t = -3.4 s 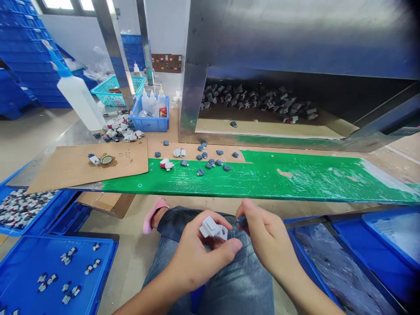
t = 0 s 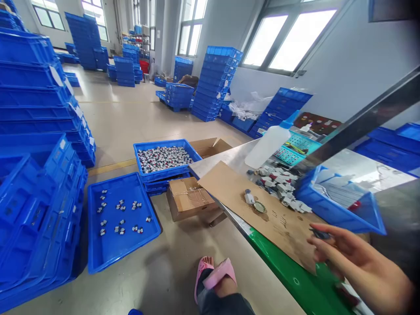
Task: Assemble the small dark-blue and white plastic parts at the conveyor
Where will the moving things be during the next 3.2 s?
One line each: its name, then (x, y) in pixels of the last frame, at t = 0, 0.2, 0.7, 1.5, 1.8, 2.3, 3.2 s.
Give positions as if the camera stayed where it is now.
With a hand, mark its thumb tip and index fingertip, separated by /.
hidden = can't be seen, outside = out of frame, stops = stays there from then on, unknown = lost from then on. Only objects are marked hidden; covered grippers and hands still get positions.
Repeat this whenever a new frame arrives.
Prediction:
white plastic body part: hidden hidden hidden outside (247, 267) (279, 286) hidden
dark-blue plastic part: hidden (279, 206) (279, 206) (260, 205) (277, 210) (300, 233) hidden
left hand: (238, 253)/(236, 248) (231, 247)/(231, 243) (242, 261)/(237, 248) (251, 294)/(252, 298) (268, 283)/(255, 272) (309, 307)/(284, 284) unknown

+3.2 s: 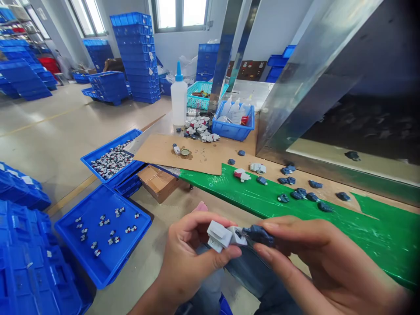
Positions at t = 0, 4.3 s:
left hand: (239, 249)/(228, 227) (235, 258)/(229, 238)

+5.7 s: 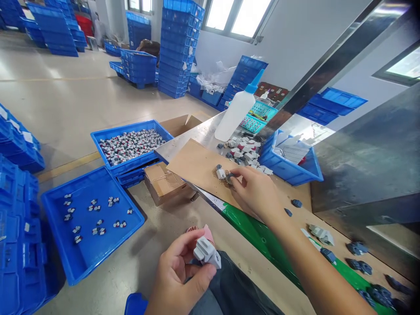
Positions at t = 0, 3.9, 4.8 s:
white plastic body part: (207, 252) outside outside
dark-blue plastic part: (229, 176) outside outside
left hand: (216, 262)/(206, 233) outside outside
right hand: (235, 178)/(229, 176) outside outside

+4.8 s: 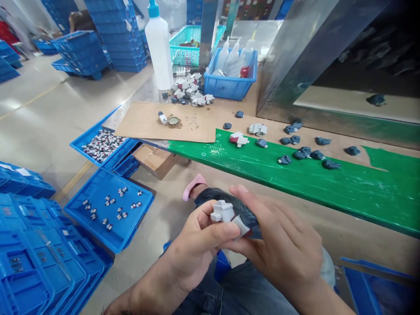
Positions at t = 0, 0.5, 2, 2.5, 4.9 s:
white plastic body part: (228, 217) (231, 220) (253, 252) (267, 261) (282, 294)
dark-blue plastic part: (248, 219) (249, 223) (259, 232) (272, 238) (306, 293)
left hand: (241, 223)/(239, 210) (239, 226)/(237, 216) (254, 209)/(269, 218) (267, 224)/(244, 239) (259, 242)/(320, 275)
right hand: (225, 219)/(235, 188) (220, 240)/(232, 208) (218, 263)/(240, 218) (226, 301)/(240, 202) unknown

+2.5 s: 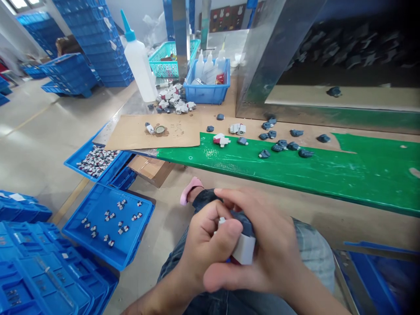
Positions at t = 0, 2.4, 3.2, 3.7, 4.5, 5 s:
white plastic body part: (240, 246) (249, 272) (260, 262) (255, 242) (240, 228) (240, 242)
dark-blue plastic part: (243, 225) (267, 267) (288, 265) (281, 241) (262, 230) (263, 242)
left hand: (238, 213)/(227, 232) (225, 228)/(285, 252) (215, 219)/(257, 214) (272, 262)/(259, 235) (249, 242)/(243, 215) (251, 260)/(251, 228)

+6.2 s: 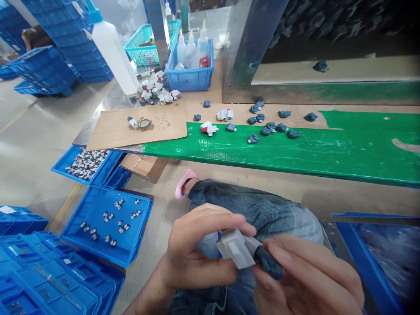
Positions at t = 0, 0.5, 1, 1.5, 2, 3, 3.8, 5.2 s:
white plastic body part: (238, 249) (238, 227) (236, 228) (231, 228) (229, 227) (230, 227) (229, 228) (233, 232)
dark-blue plastic part: (268, 262) (260, 240) (243, 218) (238, 217) (235, 216) (245, 220) (249, 218) (249, 224)
left hand: (250, 261)/(251, 222) (243, 237)/(240, 212) (229, 212)/(237, 222) (224, 210)/(238, 217) (222, 209)/(234, 223) (245, 236)/(236, 217) (241, 232)/(238, 220) (250, 242)/(236, 218)
right hand: (253, 254)/(284, 244) (219, 245)/(255, 204) (215, 235)/(231, 199) (213, 235)/(230, 200) (213, 235)/(228, 201) (258, 236)/(255, 209) (251, 222)/(242, 211) (232, 243)/(240, 206)

